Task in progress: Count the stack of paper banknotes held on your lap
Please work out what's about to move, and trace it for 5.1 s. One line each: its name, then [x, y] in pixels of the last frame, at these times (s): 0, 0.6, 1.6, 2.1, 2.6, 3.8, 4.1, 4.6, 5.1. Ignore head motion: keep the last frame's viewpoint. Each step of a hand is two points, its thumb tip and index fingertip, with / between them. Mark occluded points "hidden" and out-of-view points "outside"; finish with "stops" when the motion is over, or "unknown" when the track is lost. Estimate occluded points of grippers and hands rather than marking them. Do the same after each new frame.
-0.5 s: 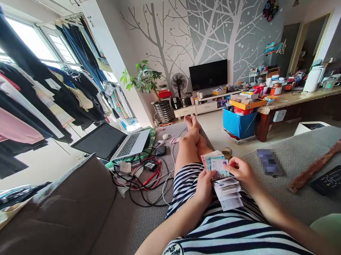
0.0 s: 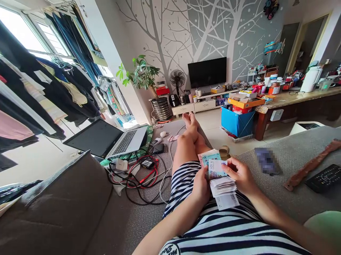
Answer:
right hand: [220, 166]/[225, 172] [221, 167]/[220, 171] [224, 160]/[226, 169] [224, 163]/[227, 172] stops

